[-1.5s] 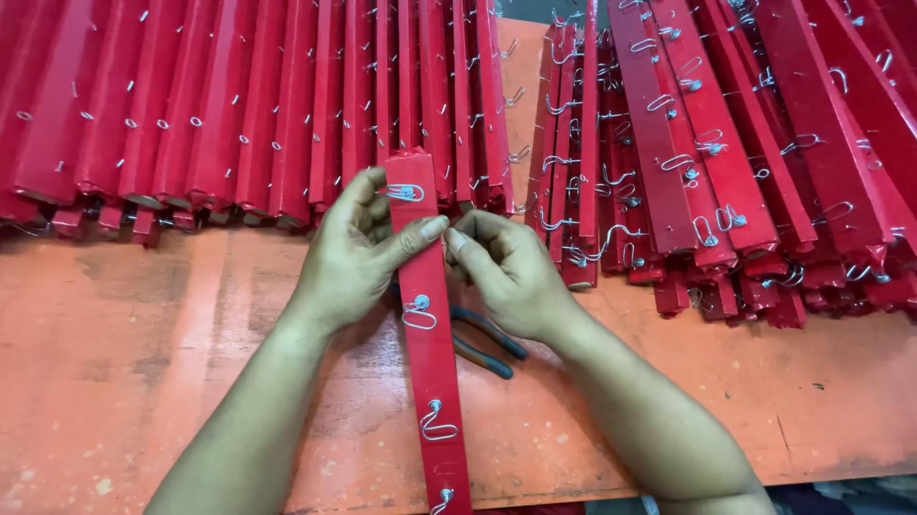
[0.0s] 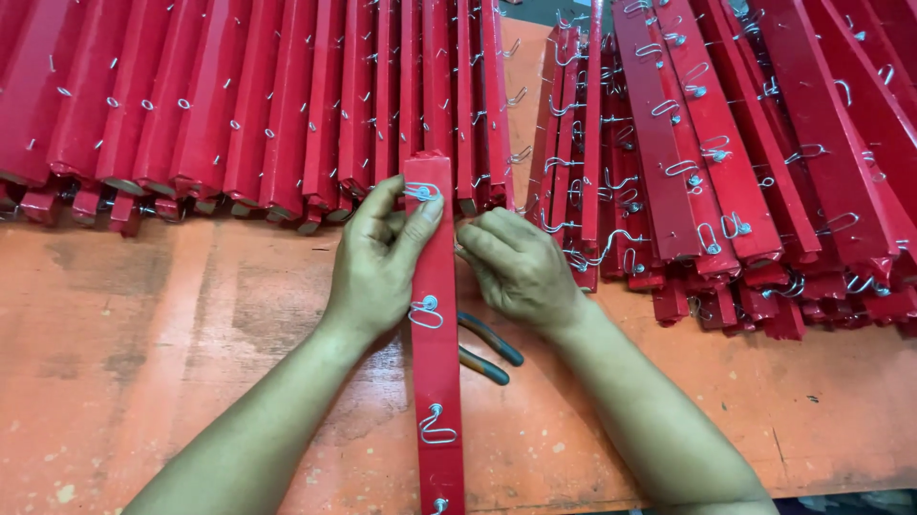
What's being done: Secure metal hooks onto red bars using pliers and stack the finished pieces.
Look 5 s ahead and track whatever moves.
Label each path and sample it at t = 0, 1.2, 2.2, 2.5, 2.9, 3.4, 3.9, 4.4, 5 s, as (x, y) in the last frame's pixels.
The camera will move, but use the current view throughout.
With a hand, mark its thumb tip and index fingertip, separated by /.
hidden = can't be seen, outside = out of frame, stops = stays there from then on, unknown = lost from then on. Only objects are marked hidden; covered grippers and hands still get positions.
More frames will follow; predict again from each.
red bar with metal hooks: (437, 398) (439, 397) (440, 401) (438, 398) (441, 396) (380, 355) (454, 225) (343, 158) (339, 156)
left hand: (437, 206)/(439, 188) (441, 207)/(442, 189) (438, 209)/(443, 193) (436, 208)/(439, 192) (436, 207)/(438, 192) (310, 134)/(317, 144) (444, 211)/(452, 222) (313, 147)/(339, 179) (306, 142)/(333, 172)
right hand: (460, 249)/(455, 242) (460, 233)/(452, 267) (465, 250)/(456, 248) (466, 237)/(460, 266) (464, 231)/(458, 267) (396, 355)/(430, 357) (475, 212)/(465, 231) (415, 283)/(416, 298) (414, 282)/(416, 307)

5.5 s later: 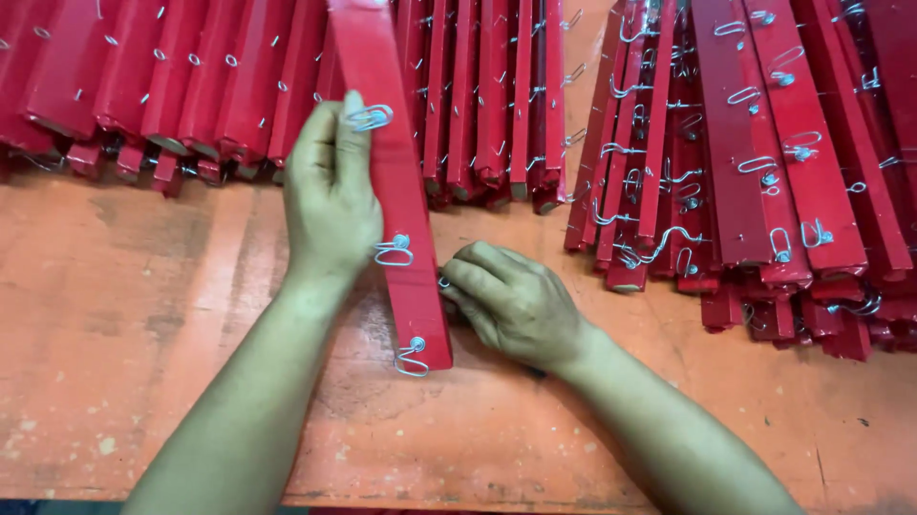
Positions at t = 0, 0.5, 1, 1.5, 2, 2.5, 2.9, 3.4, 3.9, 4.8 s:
red bar with metal hooks: (384, 120) (396, 127) (391, 118) (404, 129) (391, 122) (403, 132) (397, 129) (388, 125) (379, 101) (110, 65)
left hand: (352, 104)/(380, 140) (368, 109)/(390, 155) (360, 102)/(385, 141) (372, 109)/(397, 152) (360, 107)/(387, 145) (377, 120)/(399, 160) (368, 117)/(393, 161) (357, 104)/(387, 148) (354, 106)/(385, 110) (169, 148)/(77, 86)
right hand: (448, 290)/(443, 268) (452, 279)/(450, 300) (460, 292)/(447, 276) (458, 280)/(449, 288) (471, 278)/(453, 268) (462, 289)/(456, 293) (466, 275)/(470, 295) (477, 256)/(478, 288) (450, 294)/(471, 289) (186, 312)/(187, 229)

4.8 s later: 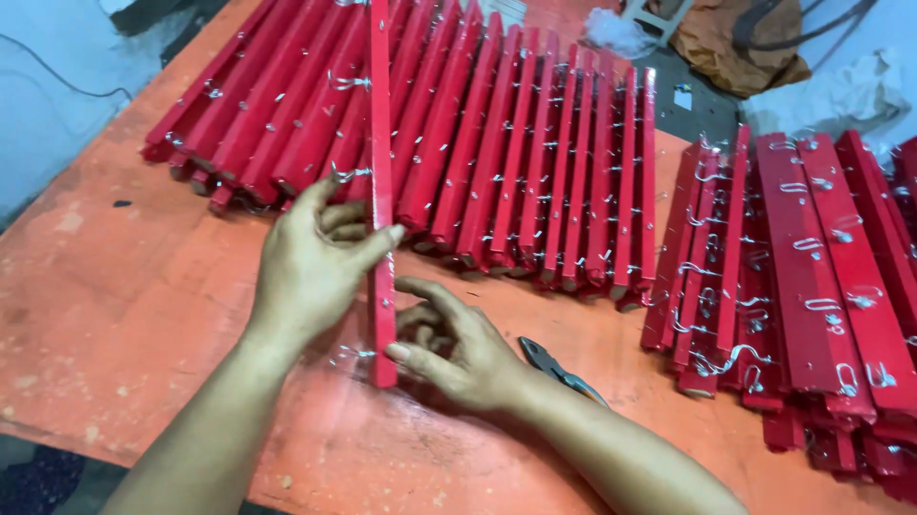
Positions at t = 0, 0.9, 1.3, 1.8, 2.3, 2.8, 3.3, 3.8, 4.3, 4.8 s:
red bar with metal hooks: (381, 175) (179, 83) (188, 53) (219, 28) (220, 39) (225, 39) (224, 41) (231, 41) outside hidden
left hand: (401, 232)/(337, 177) (185, 117)/(170, 93) (198, 83)/(189, 62) (224, 54)/(220, 42) (230, 54)/(225, 45) (225, 60)/(224, 46) (210, 74)/(206, 50) (211, 75)/(216, 63) (384, 129)/(386, 94) (657, 316)/(665, 302)
right hand: (388, 353)/(389, 289) (249, 287)/(222, 229) (249, 277)/(231, 209) (242, 272)/(232, 211) (250, 271)/(251, 197) (221, 276)/(214, 211) (227, 285)/(214, 215) (238, 291)/(229, 230) (362, 286)/(349, 255) (577, 356)/(584, 307)

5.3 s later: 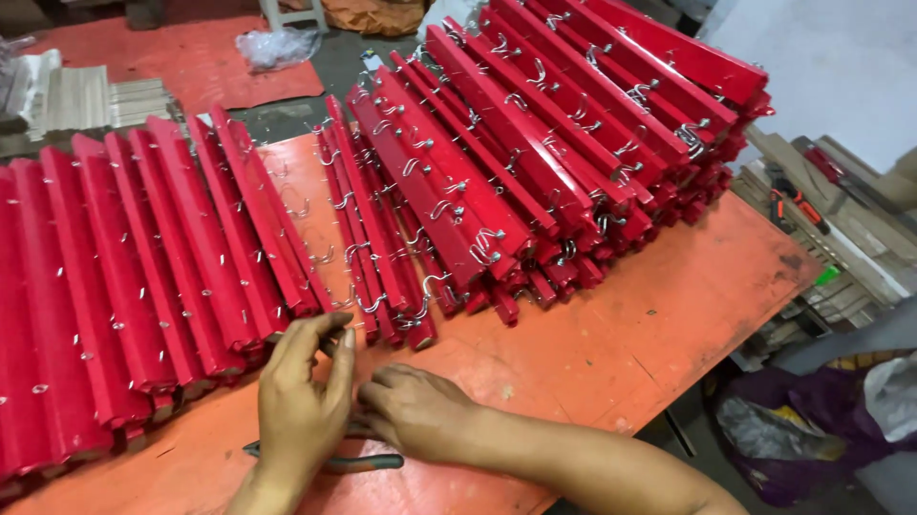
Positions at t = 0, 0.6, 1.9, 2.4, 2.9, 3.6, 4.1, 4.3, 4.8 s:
red bar with metal hooks: (364, 197) (355, 202) (350, 297) (294, 411) (299, 441) (324, 461) (323, 462) (317, 466) (316, 465)
left hand: (347, 335)/(349, 320) (376, 233)/(348, 243) (386, 374)/(348, 350) (201, 386)/(224, 372) (226, 390)/(247, 403) (260, 401)/(272, 423) (259, 404)/(272, 421) (252, 405)/(261, 430) (249, 406)/(253, 434)
right hand: (353, 420)/(376, 407) (389, 316)/(407, 289) (326, 299)/(334, 269) (281, 446)/(267, 446) (265, 372)/(254, 368) (263, 326)/(283, 341) (265, 330)/(275, 339) (257, 340)/(265, 340) (260, 344)/(259, 331)

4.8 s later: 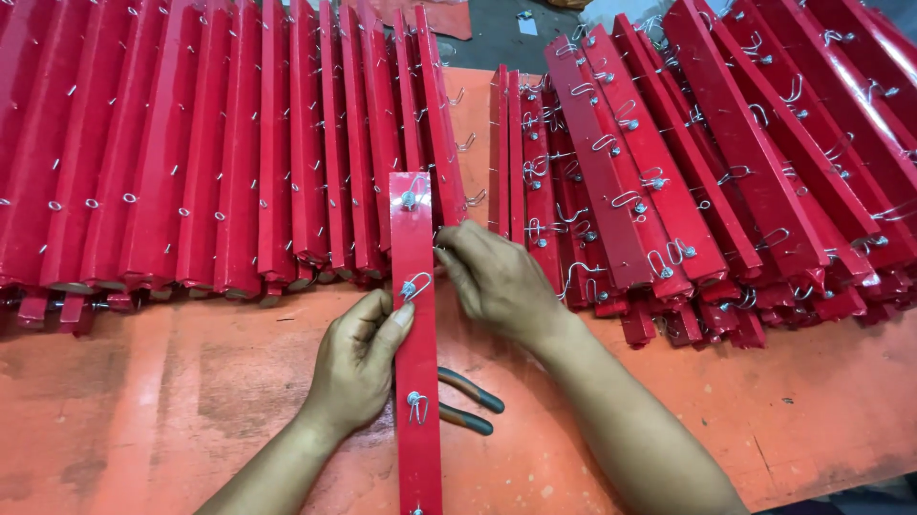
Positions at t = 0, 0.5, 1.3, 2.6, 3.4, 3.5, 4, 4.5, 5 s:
right hand: (441, 256)/(441, 242) (447, 244)/(458, 273) (447, 246)/(447, 254) (445, 241)/(456, 273) (442, 246)/(451, 278) (444, 243)/(451, 279) (450, 243)/(457, 267) (449, 248)/(462, 278) (443, 256)/(440, 241)

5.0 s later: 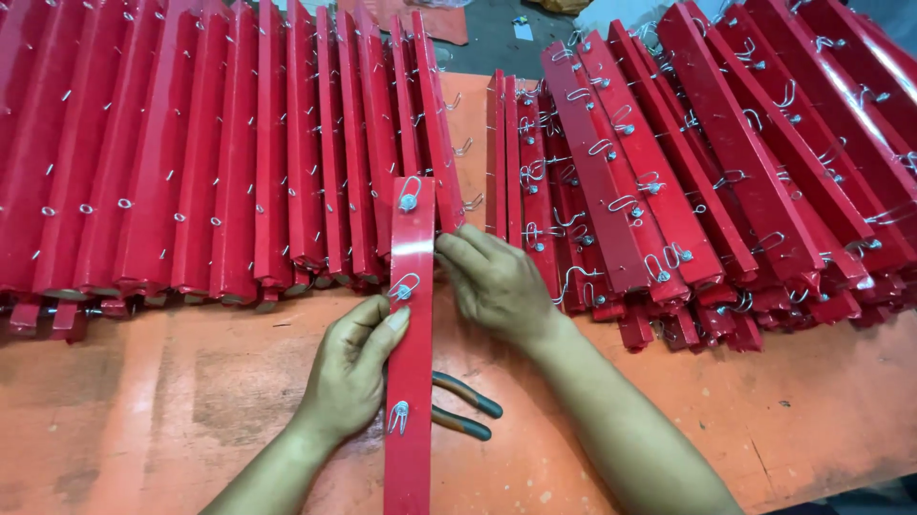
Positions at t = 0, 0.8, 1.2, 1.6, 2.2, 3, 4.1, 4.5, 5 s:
red bar with metal hooks: (408, 401) (418, 405) (406, 401) (409, 403) (421, 405) (403, 398) (301, 230) (250, 226) (247, 227)
left hand: (403, 315)/(411, 338) (411, 320)/(422, 339) (401, 315)/(402, 345) (404, 316)/(414, 338) (414, 321)/(413, 350) (394, 311)/(394, 337) (302, 268)/(319, 288) (250, 265)/(284, 282) (246, 268)/(276, 288)
right hand: (441, 259)/(438, 244) (447, 244)/(450, 281) (443, 260)/(441, 241) (441, 254)/(443, 261) (447, 246)/(455, 281) (442, 242)/(431, 272) (383, 326)/(390, 334) (371, 339)/(375, 355) (368, 341)/(365, 358)

